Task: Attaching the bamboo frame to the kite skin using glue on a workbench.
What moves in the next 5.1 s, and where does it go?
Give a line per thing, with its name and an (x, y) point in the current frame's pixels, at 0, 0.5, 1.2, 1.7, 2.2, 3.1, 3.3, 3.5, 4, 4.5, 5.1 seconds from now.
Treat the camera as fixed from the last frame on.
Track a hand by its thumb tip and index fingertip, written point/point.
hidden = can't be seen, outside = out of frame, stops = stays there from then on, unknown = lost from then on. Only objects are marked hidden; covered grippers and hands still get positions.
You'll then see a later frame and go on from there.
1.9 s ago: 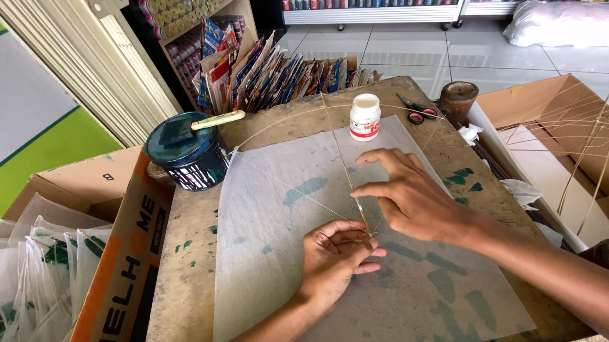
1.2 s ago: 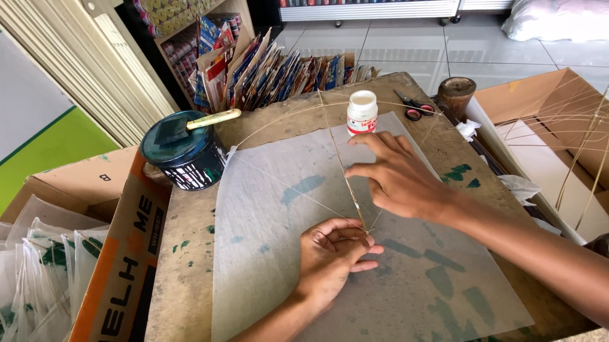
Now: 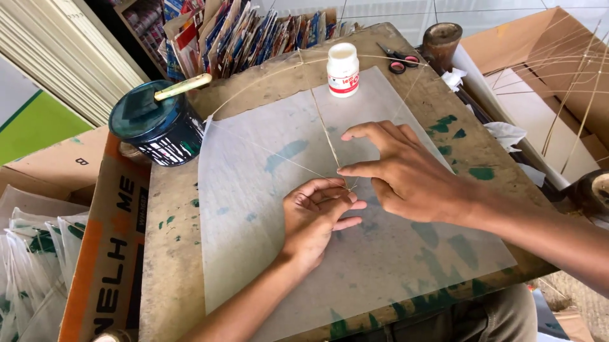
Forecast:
left hand: (351, 197)/(348, 185) (351, 196)/(322, 181) (323, 174)/(334, 175) (326, 175)/(333, 176) (325, 176)/(332, 177) (325, 177)/(332, 179) (325, 177)/(332, 179) (324, 176)/(332, 178) (328, 179)/(333, 179) (345, 181)/(335, 180) (351, 188)/(333, 182)
right hand: (379, 181)/(341, 174) (383, 187)/(345, 185) (387, 185)/(349, 196) (387, 184)/(346, 196) (383, 181)/(346, 190) (384, 180)/(346, 185) (384, 186)/(346, 193) (381, 181)/(343, 185) (363, 138)/(333, 136) (356, 132)/(324, 121) (355, 127)/(321, 121)

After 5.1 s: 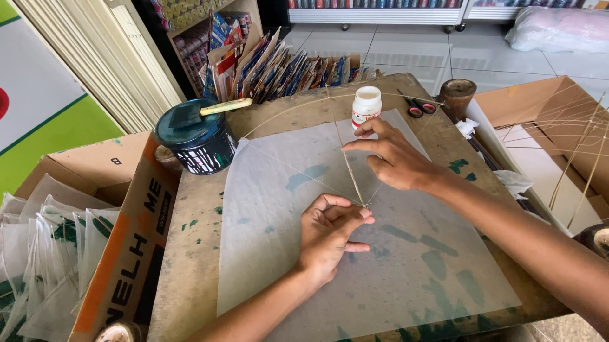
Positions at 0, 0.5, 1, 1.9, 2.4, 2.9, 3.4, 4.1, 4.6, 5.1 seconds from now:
right hand: (375, 159)/(344, 151) (380, 172)/(352, 169) (365, 146)/(341, 144) (370, 168)/(347, 170) (393, 192)/(360, 198) (398, 207)/(361, 199) (396, 218)/(357, 205) (375, 163)/(352, 154) (370, 158)/(350, 152) (366, 144)/(352, 141)

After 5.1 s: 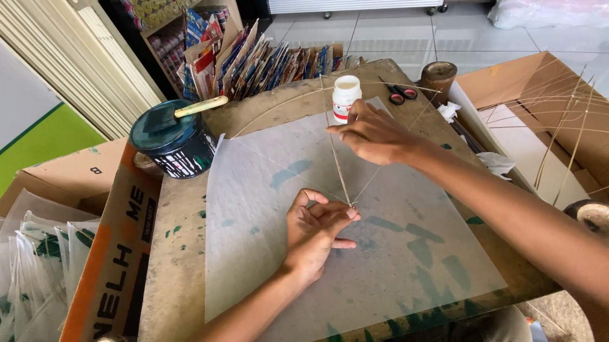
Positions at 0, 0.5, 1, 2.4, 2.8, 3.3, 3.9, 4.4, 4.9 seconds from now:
bamboo kite frame with string: (332, 141) (332, 142) (332, 143) (333, 123) (344, 118) (331, 141) (311, 185) (299, 198) (293, 198)
left hand: (353, 211)/(330, 201) (356, 213)/(331, 202) (353, 211)/(330, 201) (365, 213)/(341, 207) (381, 234)/(354, 223) (367, 297)/(328, 274) (319, 251)/(255, 272) (298, 164)/(277, 195) (295, 100)/(301, 99)
right hand: (346, 135)/(333, 133) (351, 160)/(335, 161) (346, 146)/(342, 159) (357, 118)/(355, 100) (362, 109)/(364, 86) (348, 116)/(348, 89) (344, 135)/(327, 117) (336, 152)/(317, 134) (333, 171)/(316, 144)

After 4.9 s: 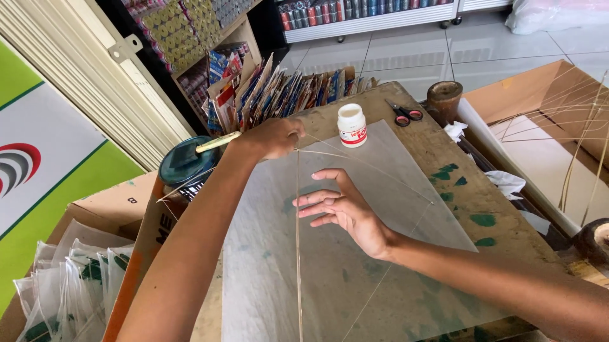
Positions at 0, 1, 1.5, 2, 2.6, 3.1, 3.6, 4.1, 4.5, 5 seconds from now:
bamboo kite frame with string: (297, 228) (288, 234) (294, 216) (286, 221) (283, 226) (291, 230) (289, 229) stops
left hand: (296, 136)/(303, 133) (264, 158)/(271, 136) (288, 158)/(274, 134) (271, 165)/(268, 133) (329, 151)/(332, 148) (334, 154)/(336, 156) (330, 161)/(338, 156) stops
right hand: (329, 204)/(315, 177) (359, 165)/(350, 123) (343, 153)/(339, 115) (355, 153)/(353, 111) (344, 149)/(339, 107) (370, 105)/(353, 90) (354, 138)/(344, 123) (351, 143)/(346, 127) (352, 144)/(348, 129) (370, 129)/(349, 115)

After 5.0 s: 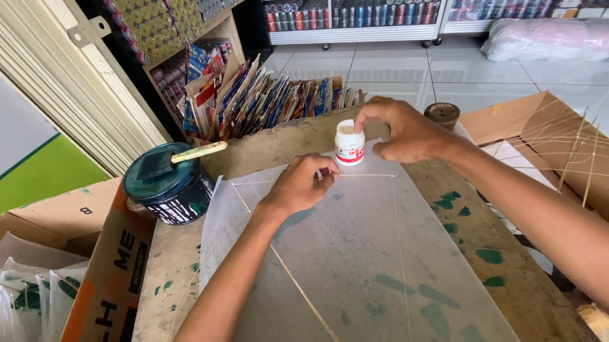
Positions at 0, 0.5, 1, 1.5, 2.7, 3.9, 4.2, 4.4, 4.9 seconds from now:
right hand: (381, 149)/(358, 131) (405, 167)/(377, 159) (414, 163)/(382, 163) (414, 164)/(383, 167) (406, 171)/(374, 175) (415, 168)/(385, 173) (416, 165)/(391, 171) (410, 161)/(382, 152) (360, 177)/(343, 127)

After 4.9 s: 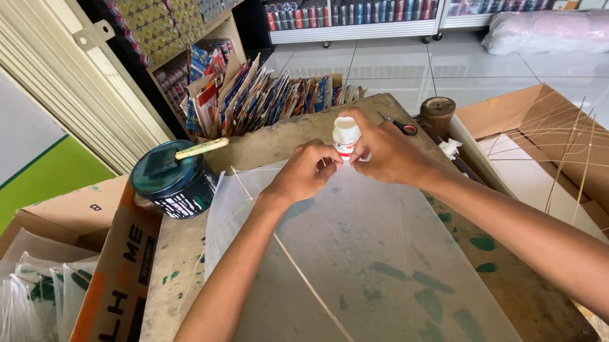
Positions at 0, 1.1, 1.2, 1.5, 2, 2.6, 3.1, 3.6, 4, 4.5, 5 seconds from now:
bamboo kite frame with string: (283, 248) (351, 220) (356, 216) (371, 218) (395, 225) (383, 227) (390, 231) (388, 231) (388, 233) (391, 235) (389, 230)
left hand: (335, 163)/(340, 164) (296, 166)/(301, 166) (303, 156)/(308, 157) (321, 147)/(323, 143) (277, 145)/(280, 130) (272, 175)/(272, 161) (272, 172)/(272, 165) (273, 172)/(271, 165) (272, 174)/(269, 165) (274, 175)/(270, 167) (268, 180)/(267, 169)
right hand: (354, 168)/(337, 120) (446, 157)/(453, 96) (418, 149)/(423, 87) (340, 144)/(322, 93) (385, 137)/(368, 94) (391, 147)/(378, 108) (398, 153)/(383, 116) (395, 154)/(378, 120) (390, 158)/(374, 126) (375, 160)/(361, 128) (348, 153)/(342, 130)

